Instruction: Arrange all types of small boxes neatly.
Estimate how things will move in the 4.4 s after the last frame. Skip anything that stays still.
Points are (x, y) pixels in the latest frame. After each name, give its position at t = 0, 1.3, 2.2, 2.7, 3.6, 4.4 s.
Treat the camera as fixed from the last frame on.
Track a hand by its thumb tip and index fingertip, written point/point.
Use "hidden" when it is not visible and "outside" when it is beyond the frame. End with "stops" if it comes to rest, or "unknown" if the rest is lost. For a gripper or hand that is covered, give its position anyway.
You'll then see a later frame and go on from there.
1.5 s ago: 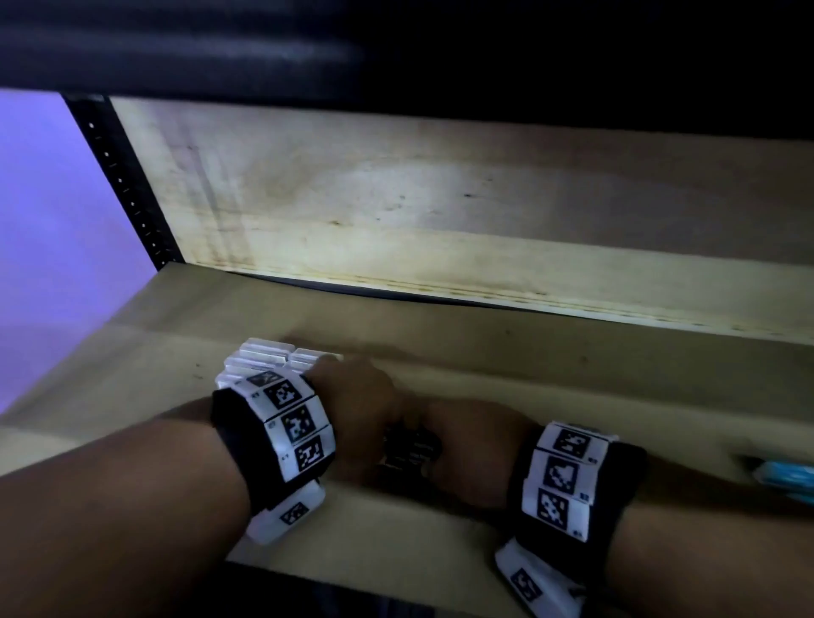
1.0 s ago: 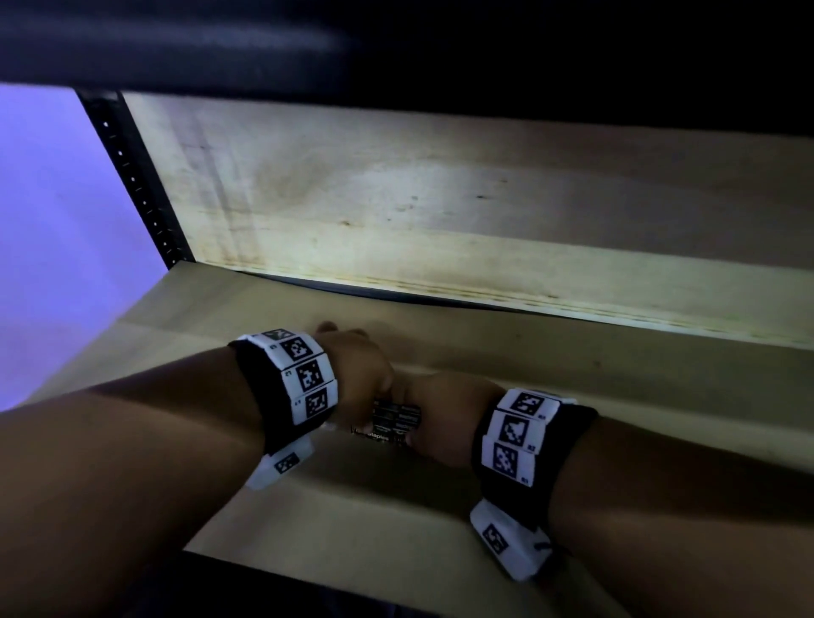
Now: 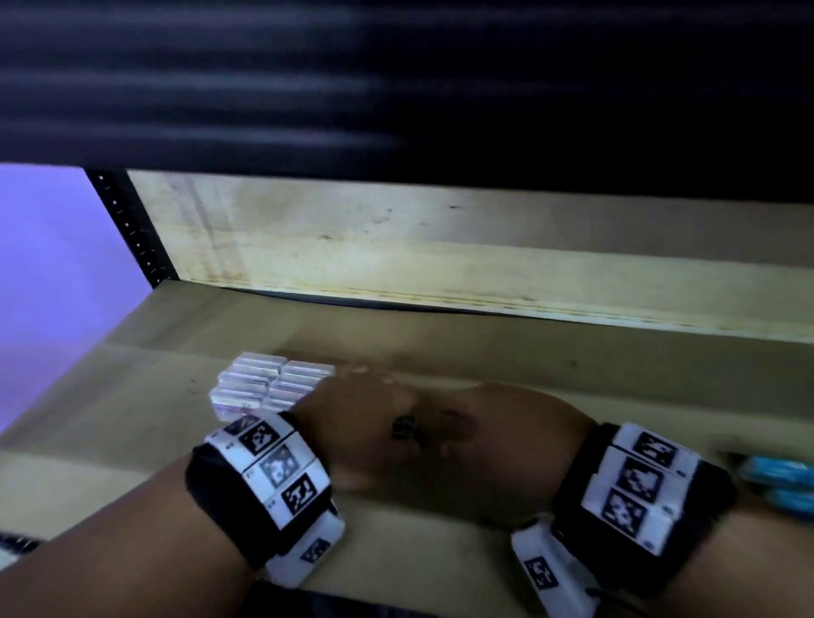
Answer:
bunch of purple and white boxes: hidden (692, 563) (714, 583) (706, 579) (534, 522) (530, 521)
left hand: (420, 443)/(414, 417) (644, 503)/(635, 506) (694, 556)/(664, 554) (704, 598)/(654, 544) (521, 530)/(503, 502) (519, 525)/(519, 493)
right hand: (438, 447)/(433, 434) (720, 518)/(707, 519) (752, 579)/(737, 557) (765, 617)/(716, 558) (570, 549)/(559, 520) (548, 543)/(535, 510)

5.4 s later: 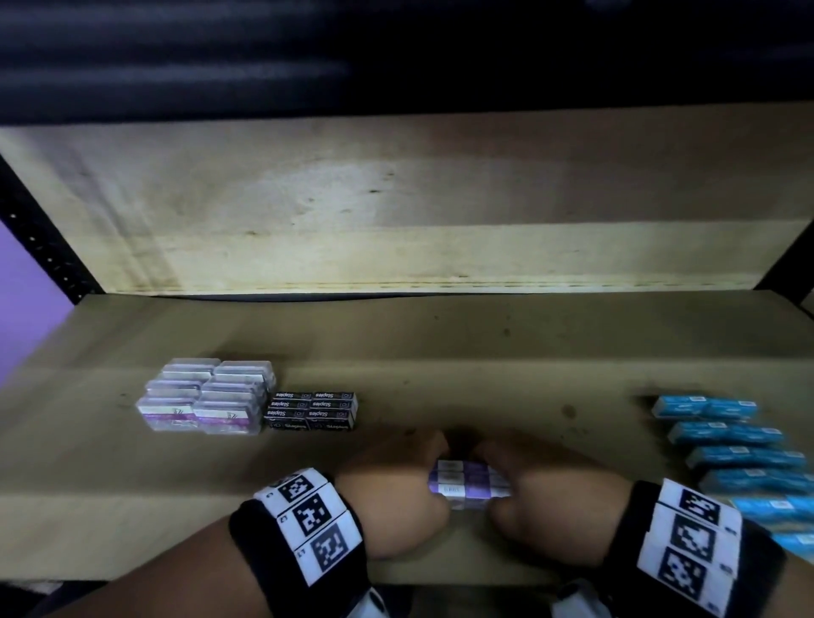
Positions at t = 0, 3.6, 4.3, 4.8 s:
bunch of purple and white boxes: (467, 483) (362, 420) (394, 414) (401, 400)
left hand: (455, 478)/(441, 456) (348, 426)/(349, 404) (377, 418)/(372, 400) (388, 401)/(383, 384)
right hand: (487, 500)/(469, 472) (391, 416)/(373, 413) (415, 411)/(398, 390) (428, 396)/(423, 391)

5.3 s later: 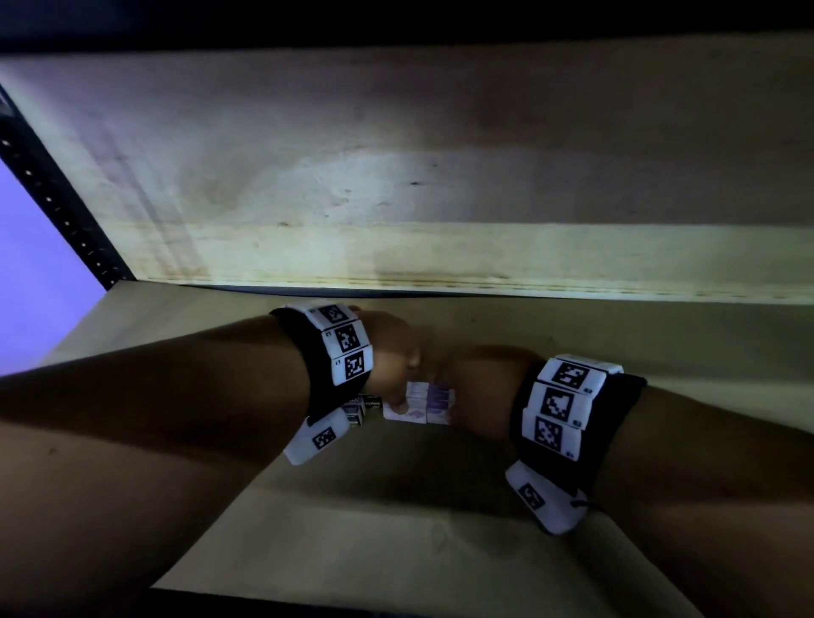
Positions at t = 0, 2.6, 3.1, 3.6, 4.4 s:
left hand: (411, 404)/(406, 377) (405, 409)/(403, 384) (403, 411)/(405, 390) (456, 434)/(450, 397) (598, 521)/(587, 451)
right hand: (451, 402)/(441, 387) (453, 392)/(444, 380) (451, 406)/(445, 404) (472, 408)/(455, 387) (672, 504)/(633, 448)

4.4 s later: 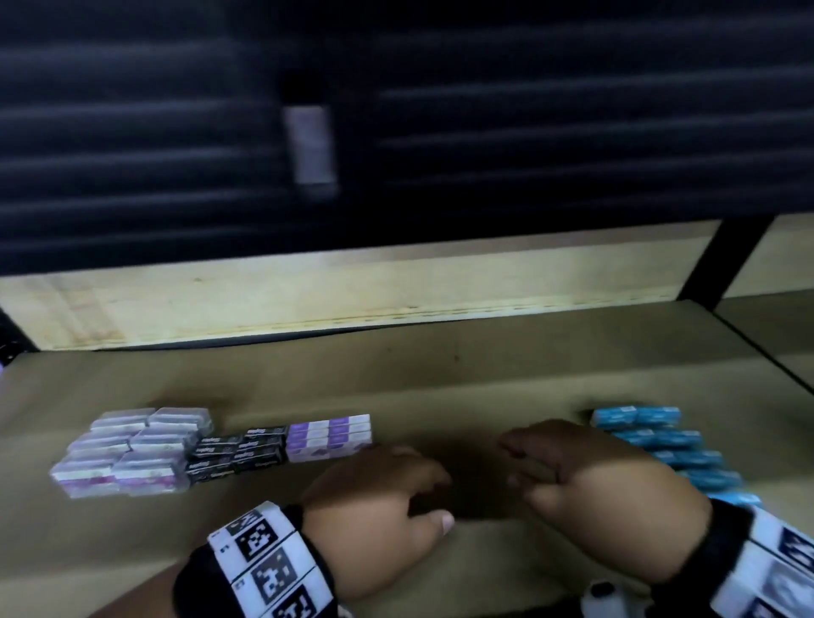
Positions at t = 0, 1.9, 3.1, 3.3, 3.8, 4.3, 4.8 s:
bunch of blue boxes: (674, 449) (682, 493) (727, 518) (704, 517) (572, 511) (443, 517) (409, 518)
left hand: (455, 513)/(456, 455) (609, 431)/(617, 432) (690, 566)/(663, 494) (671, 567)/(647, 499) (553, 568)/(533, 492) (423, 551)/(425, 483) (392, 550)/(395, 493)
right hand: (507, 487)/(488, 446) (694, 427)/(672, 422) (769, 569)/(696, 480) (736, 564)/(682, 484) (600, 560)/(568, 475) (468, 564)/(455, 487) (425, 567)/(403, 480)

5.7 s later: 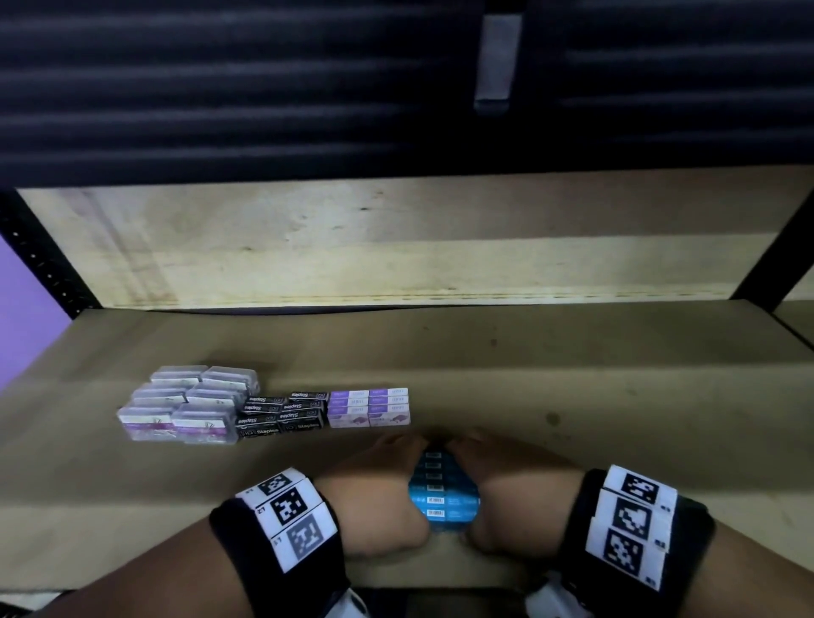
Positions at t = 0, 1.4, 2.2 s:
bunch of blue boxes: (444, 488) (498, 438) (463, 395)
left hand: (434, 509)/(434, 462) (472, 445)/(468, 418) (446, 406)/(445, 386)
right hand: (461, 524)/(445, 464) (511, 450)/(485, 392) (476, 414)/(459, 380)

